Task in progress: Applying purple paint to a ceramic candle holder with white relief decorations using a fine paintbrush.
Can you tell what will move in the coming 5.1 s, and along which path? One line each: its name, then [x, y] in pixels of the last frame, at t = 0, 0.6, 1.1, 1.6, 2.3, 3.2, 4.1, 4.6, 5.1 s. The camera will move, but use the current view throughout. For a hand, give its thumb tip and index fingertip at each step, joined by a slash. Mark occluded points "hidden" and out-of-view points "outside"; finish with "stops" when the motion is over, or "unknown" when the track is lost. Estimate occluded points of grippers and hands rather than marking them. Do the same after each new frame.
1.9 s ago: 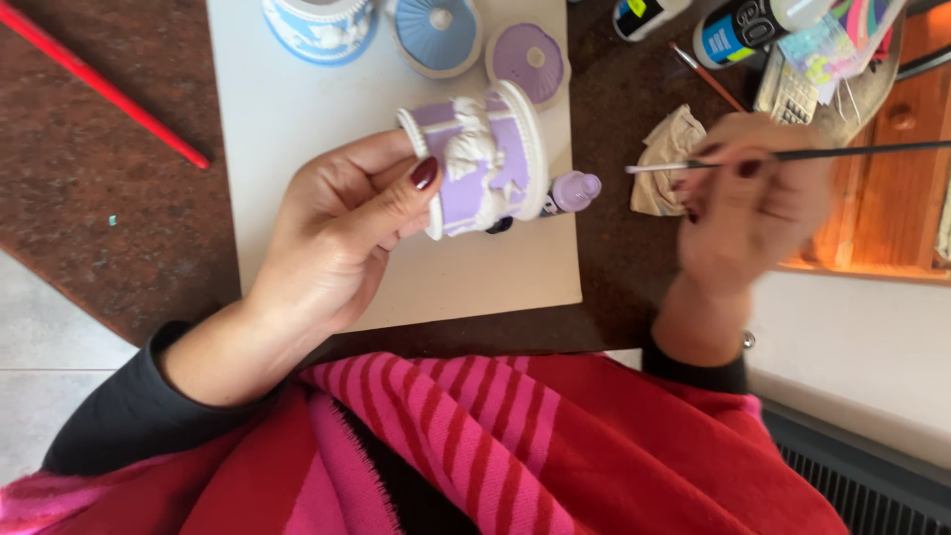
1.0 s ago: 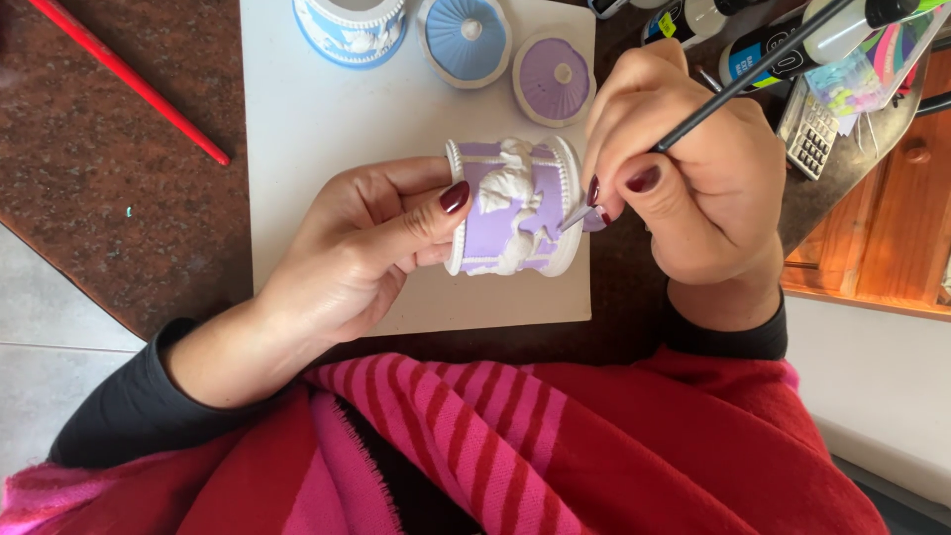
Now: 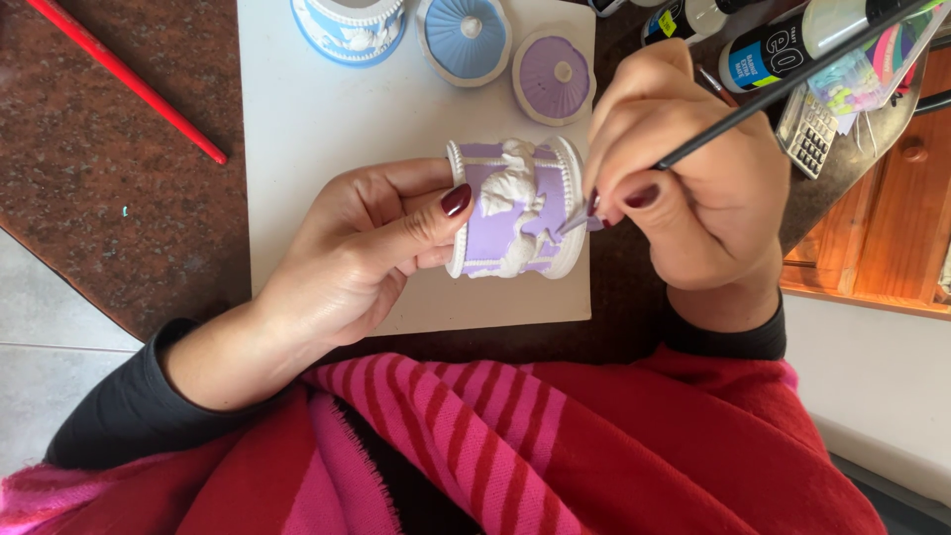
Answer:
fine black paintbrush: [728, 120] [720, 118] [752, 142] [732, 145] [739, 144] [751, 158] [768, 173] [755, 172] [754, 138]
left hand: [455, 198]/[498, 186] [455, 204]/[499, 182] [469, 228]/[511, 182] [475, 229]/[517, 187] [472, 228]/[514, 187] [469, 225]/[508, 187] [472, 233]/[510, 187] stops
right hand: [634, 184]/[613, 201] [624, 187]/[610, 198] [680, 186]/[633, 191] [626, 223]/[596, 209] [640, 217]/[611, 200] [637, 224]/[619, 212] [667, 217]/[641, 187] [651, 232]/[622, 212] [661, 178]/[623, 192]

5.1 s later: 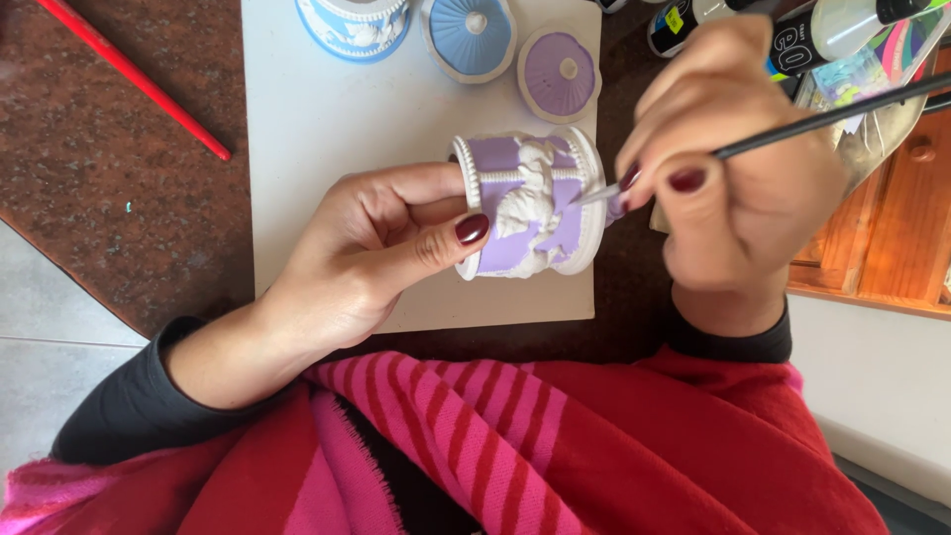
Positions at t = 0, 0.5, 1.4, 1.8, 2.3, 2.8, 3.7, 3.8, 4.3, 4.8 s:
purple ceramic candle holder with white horse reliefs: [528, 204] [514, 144] [499, 134] [494, 127] [560, 227] [552, 282] [492, 272] [489, 271] [469, 263] [444, 246]
fine black paintbrush: [773, 137] [788, 333] [730, 362] [709, 335] [688, 272] [673, 229] [762, 153] [754, 151] [667, 258] [584, 359]
left hand: [477, 231]/[518, 184] [472, 238]/[493, 173] [451, 239]/[464, 164] [460, 250]/[466, 176] [499, 235]/[545, 201] [540, 338]/[517, 213] [500, 297]/[451, 239] [499, 300]/[449, 239] [480, 293]/[443, 233] [451, 281]/[418, 221]
right hand: [675, 177]/[634, 191] [661, 276]/[672, 231] [644, 301]/[640, 256] [637, 263]/[631, 228] [656, 271]/[643, 138] [565, 301]/[644, 190] [720, 157]/[685, 165] [720, 155]/[684, 165] [721, 218]/[725, 204] [538, 313]/[551, 325]

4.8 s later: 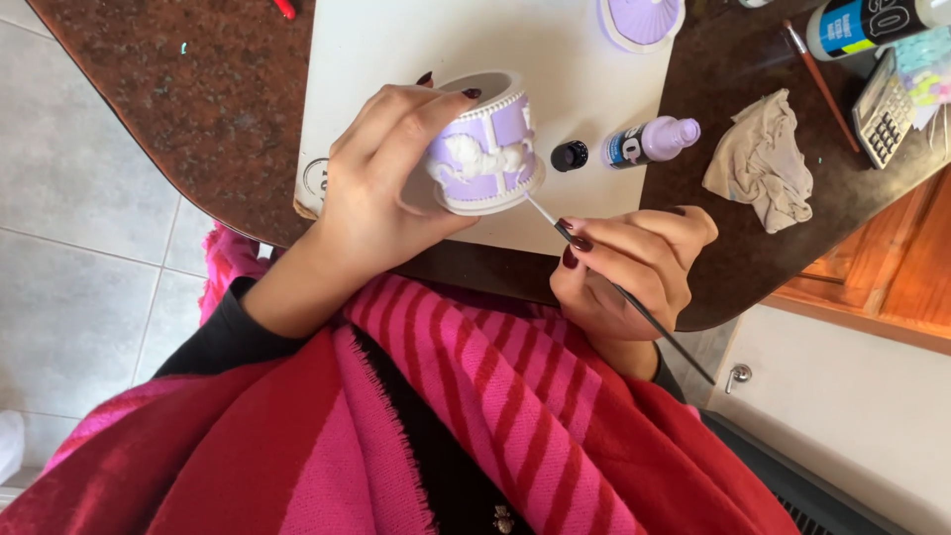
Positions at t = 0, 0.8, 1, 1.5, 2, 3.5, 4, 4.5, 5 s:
fine black paintbrush: [617, 287] [600, 279] [599, 276] [607, 281] [609, 280] [616, 260] [637, 96] [604, 100] [620, 108]
right hand: [573, 234]/[587, 244] [561, 222]/[565, 240] [557, 222]/[564, 237] [558, 228]/[567, 238] [565, 221]/[570, 232] [572, 228]/[596, 234] [578, 127]/[575, 145] [544, 136]/[544, 139] [547, 143]/[545, 140]

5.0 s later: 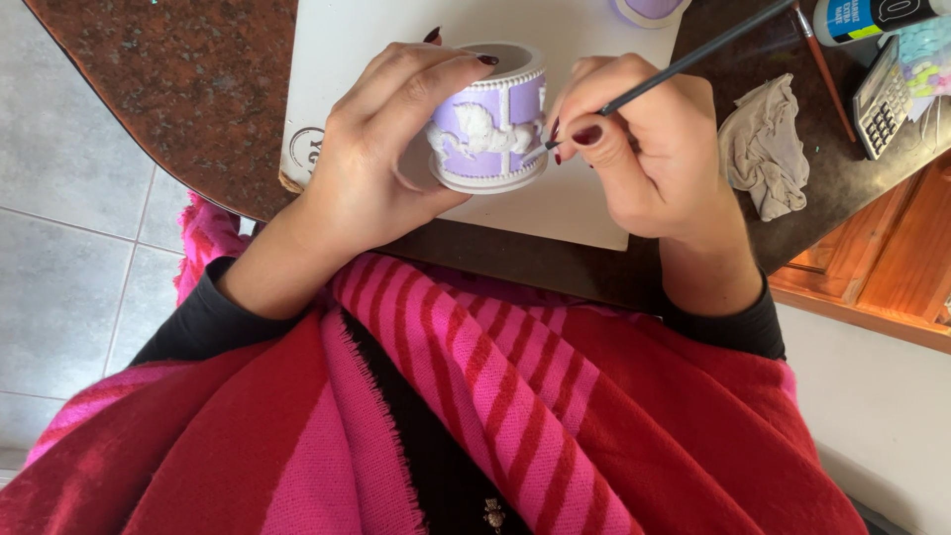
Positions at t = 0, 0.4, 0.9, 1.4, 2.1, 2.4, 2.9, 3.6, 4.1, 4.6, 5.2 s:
purple ceramic candle holder with white horse reliefs: [489, 119] [490, 118] [488, 115] [486, 109] [491, 112] [490, 113] [490, 108] [498, 103] [499, 103] [501, 105] [508, 111]
fine black paintbrush: [654, 80] [654, 79] [703, 102] [646, 237] [631, 239] [631, 239] [647, 251] [621, 232] [625, 229] [632, 231] [637, 243]
right hand: [572, 115]/[567, 114] [553, 128]/[552, 125] [621, 120]/[607, 120] [588, 186]/[598, 177] [569, 183]/[575, 179] [569, 185]/[574, 180] [596, 199]/[615, 187] [575, 176]/[584, 167] [573, 175]/[584, 164] [580, 174]/[590, 167] [582, 186]/[597, 184]

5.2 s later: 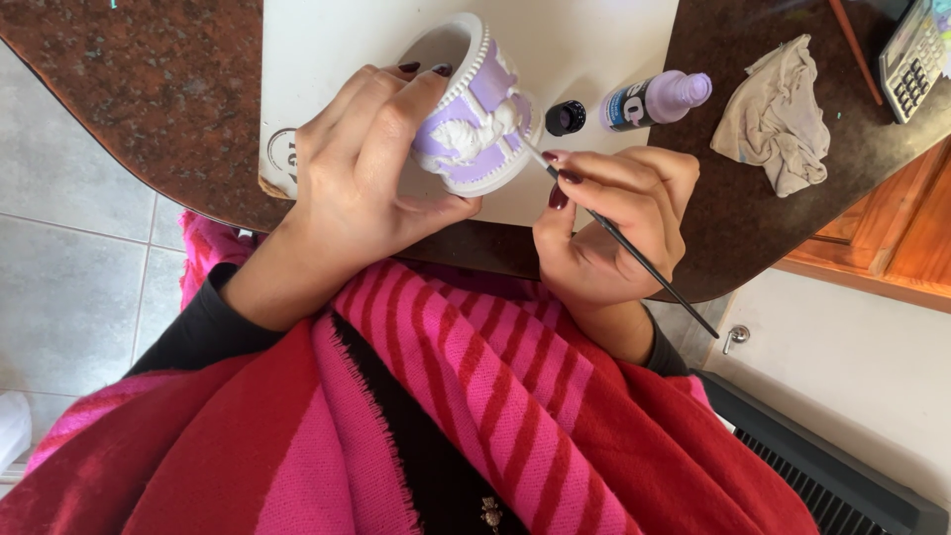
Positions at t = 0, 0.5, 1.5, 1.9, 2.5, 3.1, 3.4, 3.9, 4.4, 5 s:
purple ceramic candle holder with white horse reliefs: [473, 107] [474, 108] [514, 213] [525, 198] [526, 190] [522, 186] [482, 136] [487, 138] [487, 138] [478, 123]
fine black paintbrush: [618, 236] [624, 237] [650, 131] [664, 139] [665, 142] [674, 153] [913, 129] [886, 94] [880, 89] [747, 216]
left hand: [468, 168]/[443, 77] [471, 164]/[445, 79] [480, 293]/[453, 153] [481, 250]/[471, 118] [481, 241]/[482, 108] [486, 252]/[488, 135] [469, 188]/[454, 82] [470, 190]/[473, 101] [468, 188]/[476, 99] [453, 176]/[451, 78]
right hand: [560, 180]/[571, 177] [559, 180]/[573, 179] [554, 255]/[633, 71] [551, 239]/[641, 92] [542, 225]/[643, 101] [542, 243]/[644, 103] [861, 139]/[856, 100] [800, 78]/[762, 84] [795, 76]/[757, 82] [721, 191]/[723, 179]

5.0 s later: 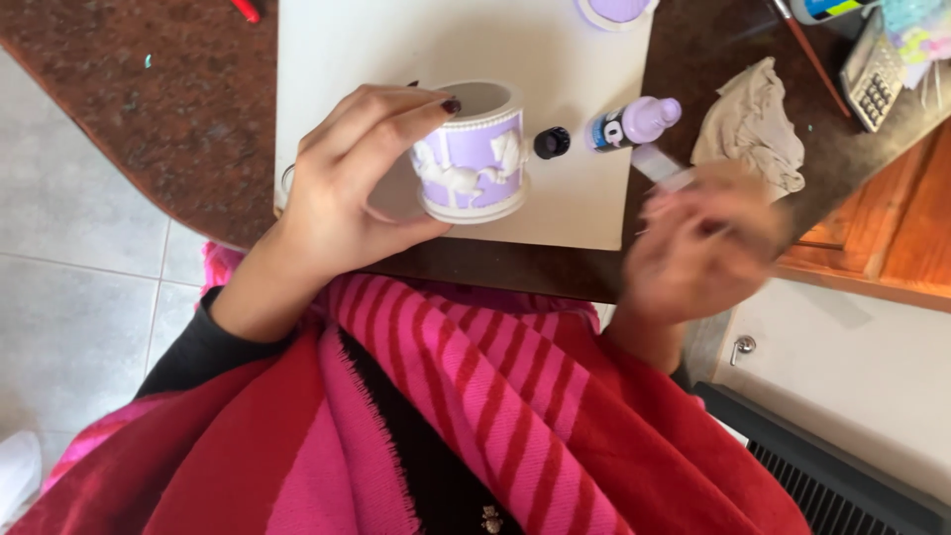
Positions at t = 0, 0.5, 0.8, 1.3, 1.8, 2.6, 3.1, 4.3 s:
purple ceramic candle holder with white horse reliefs: [470, 153] [463, 148] [465, 149] [465, 152] [463, 153] [465, 153] [465, 153] [443, 157]
fine black paintbrush: [721, 230] [606, 234] [600, 233] [605, 232] [604, 237] [613, 247] [605, 255] [674, 260]
left hand: [448, 201]/[443, 114] [451, 200]/[430, 112] [456, 202]/[432, 114] [460, 204]/[440, 110] [461, 206]/[442, 109] [455, 209]/[444, 112] [462, 209]/[445, 109] [419, 198]/[411, 115]
right hand: [696, 208]/[697, 197] [546, 209]/[556, 201] [538, 207]/[548, 202] [540, 201]/[551, 199] [541, 206]/[549, 204] [543, 216]/[560, 213] [535, 213]/[552, 218] [633, 230]/[647, 221]

